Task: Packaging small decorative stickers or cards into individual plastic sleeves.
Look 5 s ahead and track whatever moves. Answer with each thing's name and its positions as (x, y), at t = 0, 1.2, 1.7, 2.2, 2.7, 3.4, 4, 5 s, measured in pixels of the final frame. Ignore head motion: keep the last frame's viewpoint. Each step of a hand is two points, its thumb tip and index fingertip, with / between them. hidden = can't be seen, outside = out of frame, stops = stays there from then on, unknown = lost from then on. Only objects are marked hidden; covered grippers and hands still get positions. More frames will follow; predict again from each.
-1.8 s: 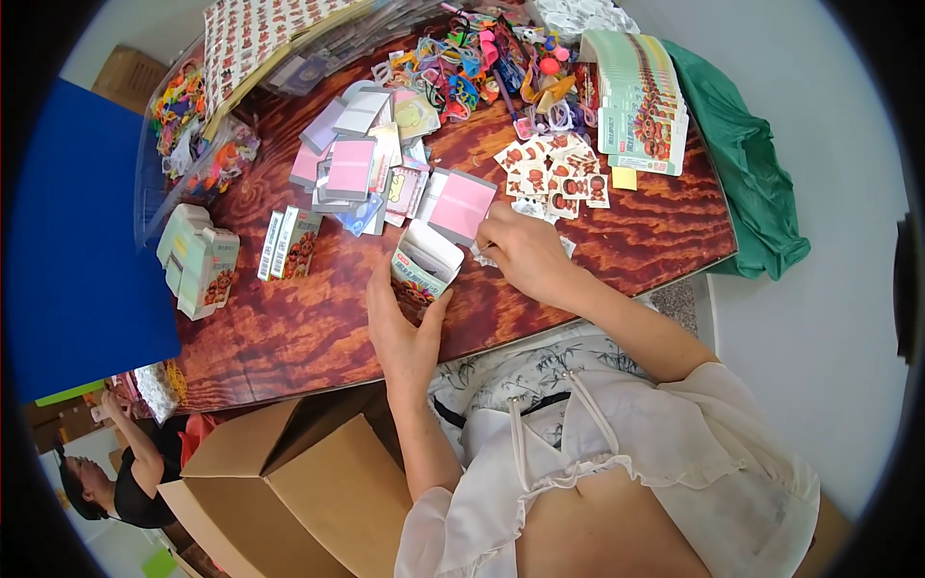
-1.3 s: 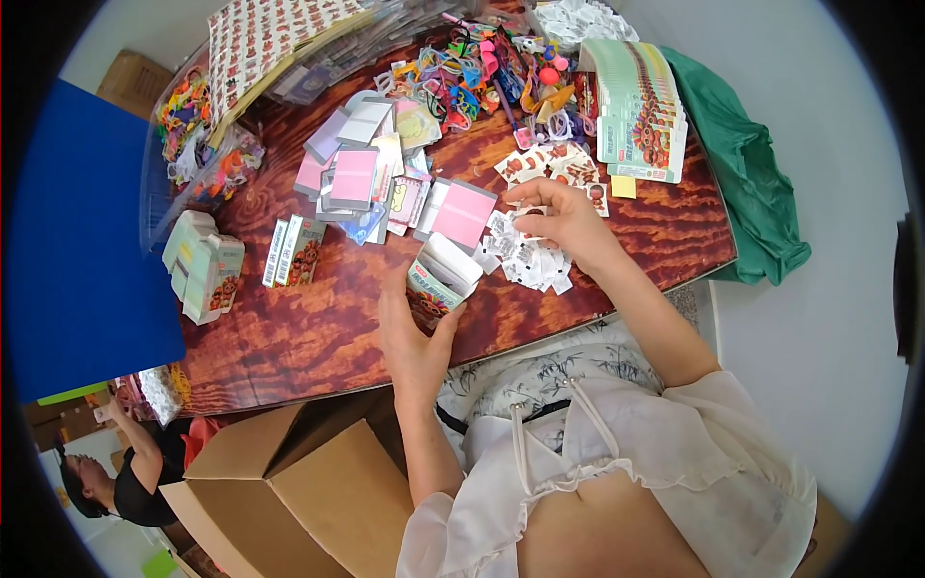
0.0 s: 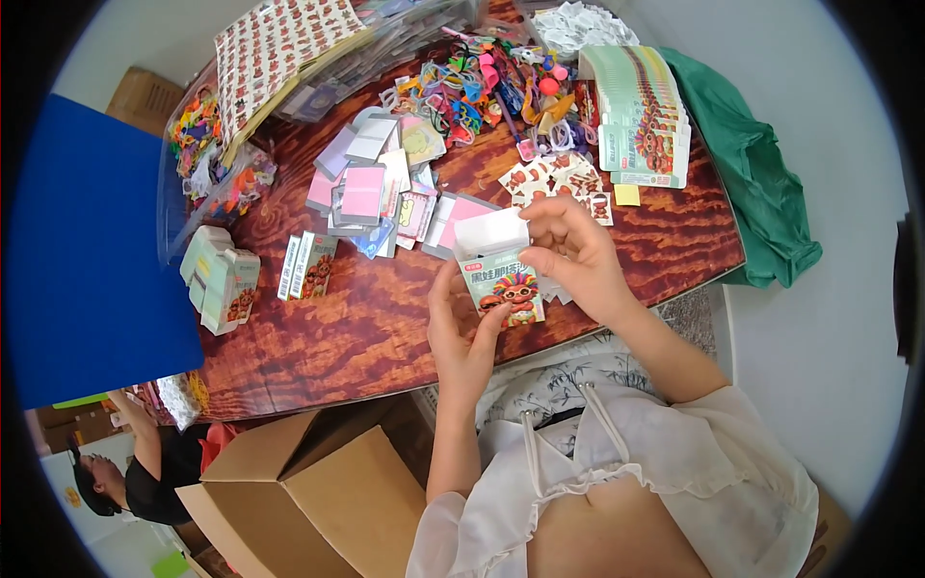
mint green cartoon carton: (499, 275) (526, 300) (511, 295) (523, 295) (524, 300) (519, 299) (521, 296) (538, 305)
left hand: (504, 302)/(458, 261) (506, 309)/(478, 263) (494, 305)/(471, 265) (504, 310)/(496, 271) (504, 309)/(484, 267) (502, 311)/(484, 263) (503, 312)/(492, 271) (514, 314)/(503, 262)
right hand: (523, 257)/(518, 226) (526, 266)/(524, 262) (534, 275)/(533, 256) (542, 256)/(536, 260) (529, 271)/(528, 257) (534, 276)/(525, 261) (537, 279)/(541, 270) (542, 273)/(540, 268)

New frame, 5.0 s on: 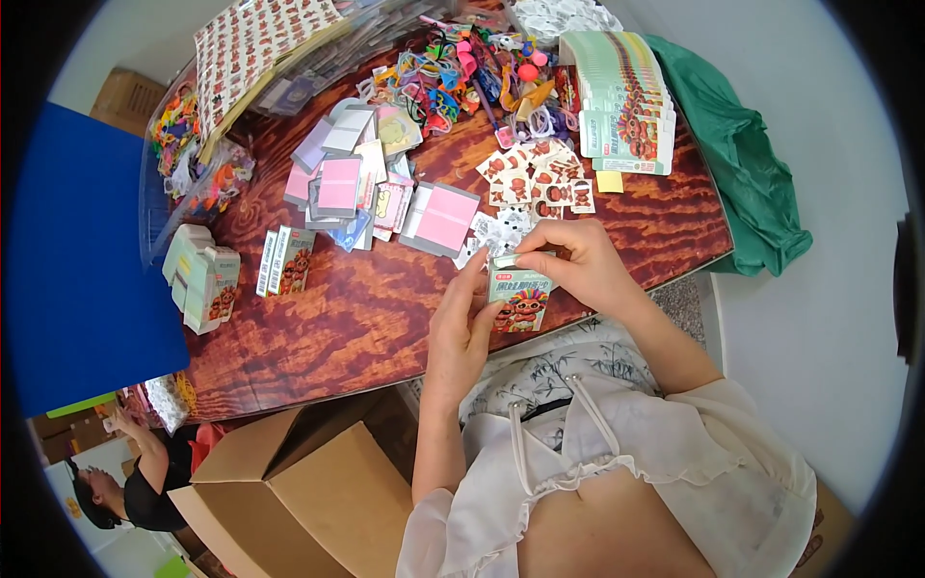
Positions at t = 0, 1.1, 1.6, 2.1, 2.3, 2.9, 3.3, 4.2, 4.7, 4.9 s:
mint green cartoon carton: (519, 295) (290, 260) (298, 256) stops
mint green cartoon carton: (632, 140) (632, 140) (632, 140) (627, 147) (625, 147) (623, 148) (616, 187) (526, 295) (534, 294) (539, 305)
left hand: (495, 304)/(482, 251) (299, 278)/(271, 259) (307, 273)/(256, 239) (358, 281)/(312, 254) (372, 282)/(335, 254) (408, 282)/(379, 247) (511, 299)/(485, 248) (520, 320)/(518, 286) (524, 317)/(492, 266) (529, 324)/(505, 268)
right hand: (522, 262)/(521, 256) (528, 269)/(517, 264) (621, 187)/(621, 176) (645, 163)/(649, 123) (648, 173)/(653, 151) (638, 157)/(646, 130) (643, 186)/(651, 180) (536, 307)/(558, 289) (555, 265)/(540, 231) (559, 275)/(545, 255)

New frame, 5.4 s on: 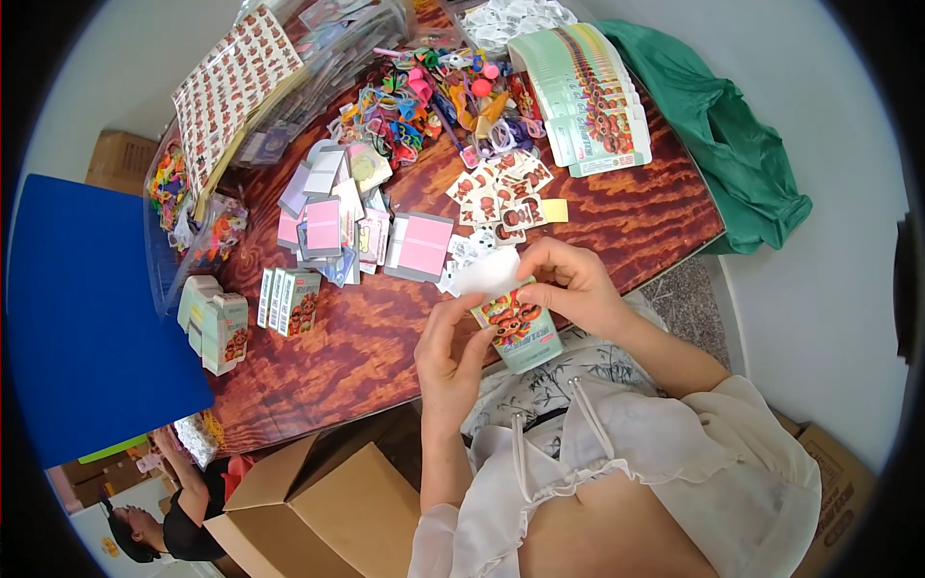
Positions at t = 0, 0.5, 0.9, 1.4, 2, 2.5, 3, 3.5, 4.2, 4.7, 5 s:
mint green cartoon carton: (513, 315) (517, 327) (519, 334) (501, 328) (395, 309) (390, 315) (436, 312) (413, 312) (425, 311) (399, 289) (390, 286)
pink-backed card in plastic sleeve: (423, 246) (423, 246) (423, 246) (423, 246) (416, 262) (406, 220) (446, 290) (415, 307) hidden hidden hidden
orange plastic toy: (491, 110) (491, 110) (491, 110) (491, 110) (491, 110) (491, 110) (491, 110) (491, 110) (493, 107) (504, 85) (506, 85)
left hand: (490, 331)/(479, 296) (496, 333)/(468, 298) (498, 334)/(470, 296) (473, 330)/(453, 283) (430, 326)/(374, 304) (413, 335)/(359, 311) (451, 338)/(403, 298) (434, 335)/(388, 299) (449, 338)/(400, 302) (426, 316)/(372, 282) (419, 310)/(367, 277)
right hand: (525, 292)/(524, 277) (520, 303)/(513, 295) (519, 300)/(520, 296) (516, 287)/(513, 279) (441, 255)/(416, 244) (423, 213)/(414, 206) (439, 275)/(421, 245) (476, 268)/(463, 268) (506, 107)/(506, 100) (526, 73)/(527, 80) (524, 67)/(516, 81)

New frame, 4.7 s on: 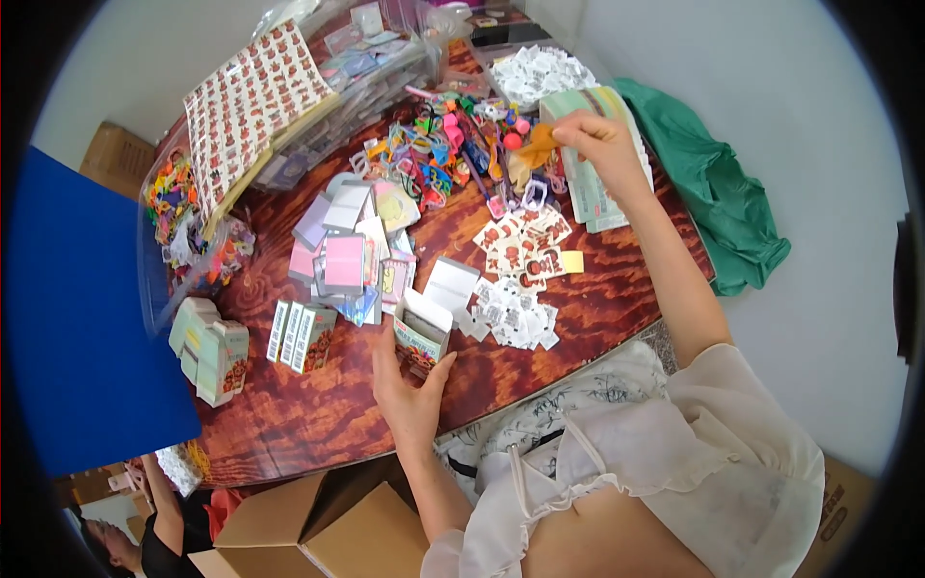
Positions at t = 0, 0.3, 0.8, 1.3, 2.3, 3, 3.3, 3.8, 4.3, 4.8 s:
mint green cartoon carton: (422, 332) (413, 330) (416, 308) (469, 318) (444, 317) (446, 321) (443, 322) (437, 324) (422, 328) (427, 337)
orange plastic toy: (536, 144) (537, 144) (524, 177) (512, 251) (502, 189) (444, 292) (438, 294) hidden hidden hidden
left hand: (447, 359)/(394, 325) (440, 354)/(388, 319) (440, 338)/(389, 299) (490, 365)/(461, 293) (461, 341)/(413, 302) (473, 334)/(420, 302) (469, 337)/(420, 304) (459, 345)/(406, 312) (448, 349)/(393, 322) (442, 356)/(394, 322)
right hand: (554, 134)/(553, 140) (552, 128)/(541, 140) (550, 158)/(528, 162) (519, 238)/(504, 227) (491, 199)/(497, 192) (452, 306)/(441, 281) (461, 306)/(447, 298) (506, 294)/(493, 279) (555, 241)/(562, 239) (553, 225)/(553, 223)

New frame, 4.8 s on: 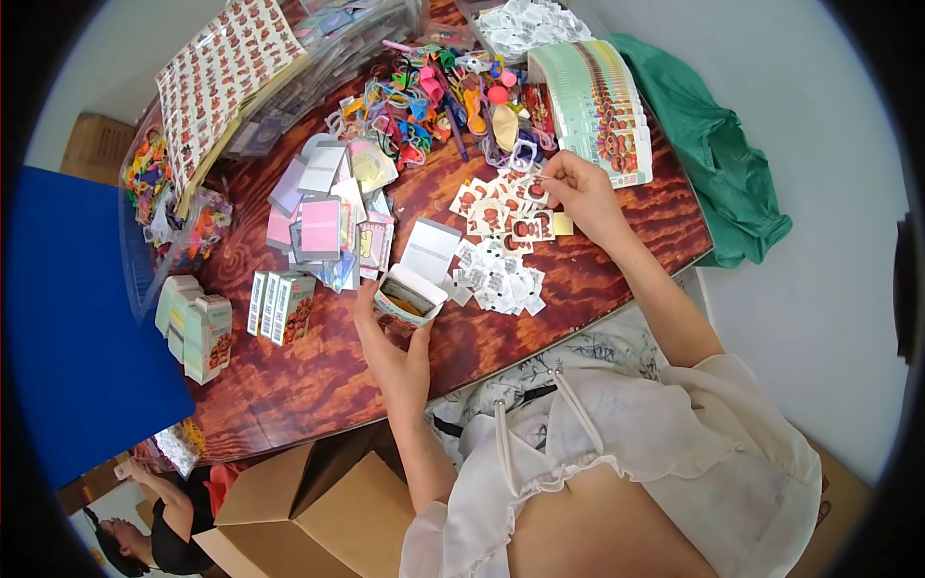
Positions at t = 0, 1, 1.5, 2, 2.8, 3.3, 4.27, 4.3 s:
mint green cartoon carton: (409, 299) (407, 297) (406, 294) (405, 296) (443, 290) (435, 297) (498, 300) (500, 301)
red cartoon sticker: (536, 189) (507, 219) (492, 235) (485, 236) (471, 238) hidden hidden hidden
left hand: (425, 319)/(374, 285) (428, 319)/(374, 287) (427, 319)/(372, 286) (424, 319)/(370, 287) (455, 313)/(402, 281) (463, 306)/(404, 280) (491, 324)/(454, 276) (490, 323)/(457, 277)
right hand: (543, 182)/(543, 179) (483, 278)/(484, 265) (477, 250)/(472, 242) (470, 246)/(471, 243) (454, 253)/(455, 239) (450, 285)/(433, 262) (516, 274)/(510, 269) (516, 272)/(510, 267)

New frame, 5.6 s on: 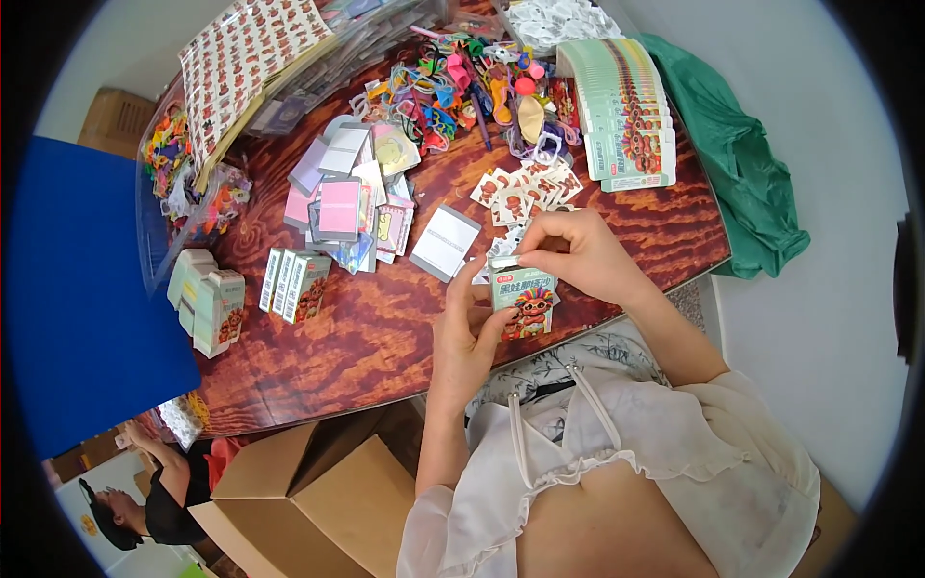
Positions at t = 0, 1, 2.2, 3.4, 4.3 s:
mint green cartoon carton: (523, 299) (493, 309) (299, 285) (303, 298) (303, 298)
mint green cartoon carton: (637, 155) (637, 155) (637, 155) (646, 155) (540, 328)
left hand: (508, 312)/(476, 257) (484, 313)/(470, 266) (310, 294)/(252, 254) outside (551, 347)/(549, 293)
right hand: (524, 260)/(527, 257) (513, 281)/(493, 268) (550, 231)/(541, 226) (648, 182)/(655, 130) (538, 311)/(531, 296)

